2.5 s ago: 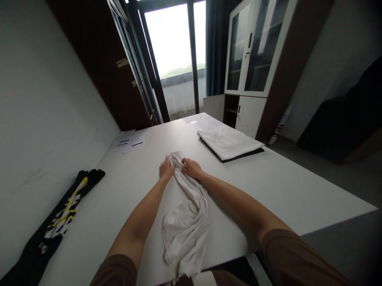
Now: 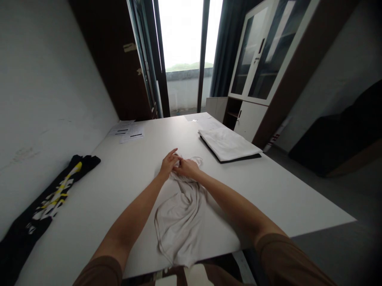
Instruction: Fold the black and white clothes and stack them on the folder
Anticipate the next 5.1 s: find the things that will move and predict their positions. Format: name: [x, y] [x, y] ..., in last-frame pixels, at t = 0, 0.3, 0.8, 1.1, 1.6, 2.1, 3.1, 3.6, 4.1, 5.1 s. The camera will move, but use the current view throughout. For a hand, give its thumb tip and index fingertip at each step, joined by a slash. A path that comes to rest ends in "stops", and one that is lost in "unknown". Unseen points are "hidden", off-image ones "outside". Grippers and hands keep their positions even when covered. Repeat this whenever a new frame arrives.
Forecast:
white T-shirt: [181, 211] [181, 211] [183, 198] [185, 194] [180, 198] [176, 199] [161, 158] [116, 95] [153, 177] [164, 200]
left hand: [178, 157]/[176, 149] [167, 156]/[166, 150] [174, 156]/[172, 152] [180, 161]/[181, 159] [158, 139]/[165, 138] [159, 138]/[169, 138] [95, 108]/[100, 116] unknown
right hand: [173, 168]/[179, 166] [179, 165]/[180, 167] [189, 140]/[184, 143] [197, 129]/[191, 133] [193, 134]/[194, 139] [175, 146]/[177, 153] [226, 98]/[223, 107] [272, 26]/[286, 46] unknown

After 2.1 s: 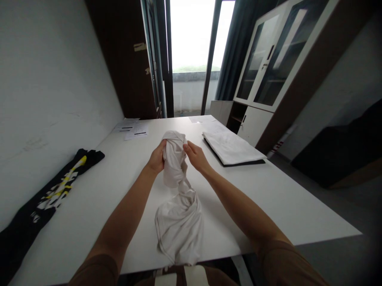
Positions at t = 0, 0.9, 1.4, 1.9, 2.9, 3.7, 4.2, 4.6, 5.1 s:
white T-shirt: [181, 199] [168, 158] [131, 92] [158, 176] [165, 199] [161, 185] stops
left hand: [167, 138]/[176, 138] [108, 104]/[112, 112] unknown
right hand: [183, 146]/[184, 153] [237, 102]/[233, 111] [294, 35]/[306, 55] unknown

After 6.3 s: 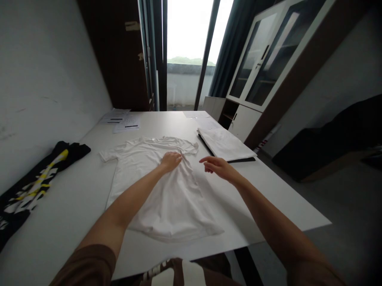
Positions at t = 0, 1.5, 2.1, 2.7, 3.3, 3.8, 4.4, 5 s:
white T-shirt: [161, 184] [164, 187] [157, 190] [157, 189] [158, 190] [154, 189] [151, 188] [157, 185]
left hand: [181, 158]/[182, 157] [116, 207]/[111, 212] [116, 188]/[115, 185] [126, 159]/[121, 154] [129, 153]/[125, 149] [127, 151]/[122, 147] [121, 153]/[117, 148] [163, 170]/[164, 161]
right hand: [203, 164]/[198, 164] [191, 155]/[191, 151] [190, 153]/[190, 149] [188, 154]/[188, 152] [190, 152]/[191, 149] [189, 153]/[190, 148] [188, 151]/[191, 146] [190, 150]/[192, 145]

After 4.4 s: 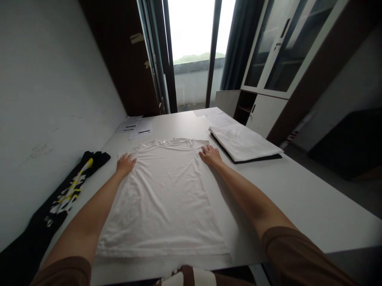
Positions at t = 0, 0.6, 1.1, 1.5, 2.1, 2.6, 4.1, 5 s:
left hand: [136, 159]/[132, 155] [175, 175]/[176, 165] [180, 170]/[177, 163] [166, 169]/[164, 162] [148, 169]/[145, 163] [156, 174]/[153, 166] [158, 177]/[156, 167] [156, 176]/[151, 167]
right hand: [200, 153]/[203, 148] [202, 153]/[204, 146] [181, 167]/[180, 160] [182, 170]/[182, 161] [182, 172]/[182, 163] [176, 181]/[175, 170] [181, 176]/[180, 168] [182, 176]/[181, 168]

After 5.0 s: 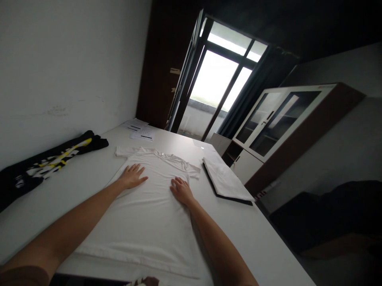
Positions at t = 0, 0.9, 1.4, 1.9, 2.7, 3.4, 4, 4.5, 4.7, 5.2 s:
right hand: [171, 188]/[172, 180] [173, 186]/[175, 178] [173, 184]/[175, 177] [181, 182]/[183, 176] [180, 182]/[183, 175] [175, 185]/[176, 177] [177, 184]/[179, 177] [177, 183]/[179, 176] [179, 181]/[182, 173] [181, 176]/[183, 171]

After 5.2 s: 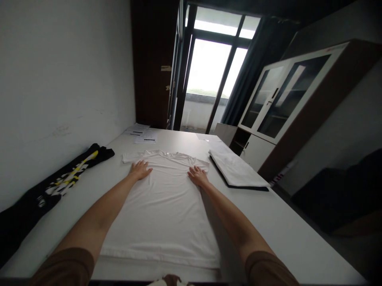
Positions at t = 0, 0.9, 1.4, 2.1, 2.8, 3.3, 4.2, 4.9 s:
left hand: [152, 168]/[149, 162] [153, 165]/[149, 159] [160, 199]/[165, 186] [145, 228]/[154, 206] [150, 189]/[152, 178] [153, 181]/[152, 172] [159, 175]/[157, 167] [149, 167]/[143, 162]
right hand: [189, 173]/[190, 168] [189, 169]/[191, 163] [185, 188]/[186, 176] [184, 229]/[182, 204] [180, 201]/[180, 185] [181, 196]/[183, 183] [174, 176]/[178, 168] [186, 172]/[190, 167]

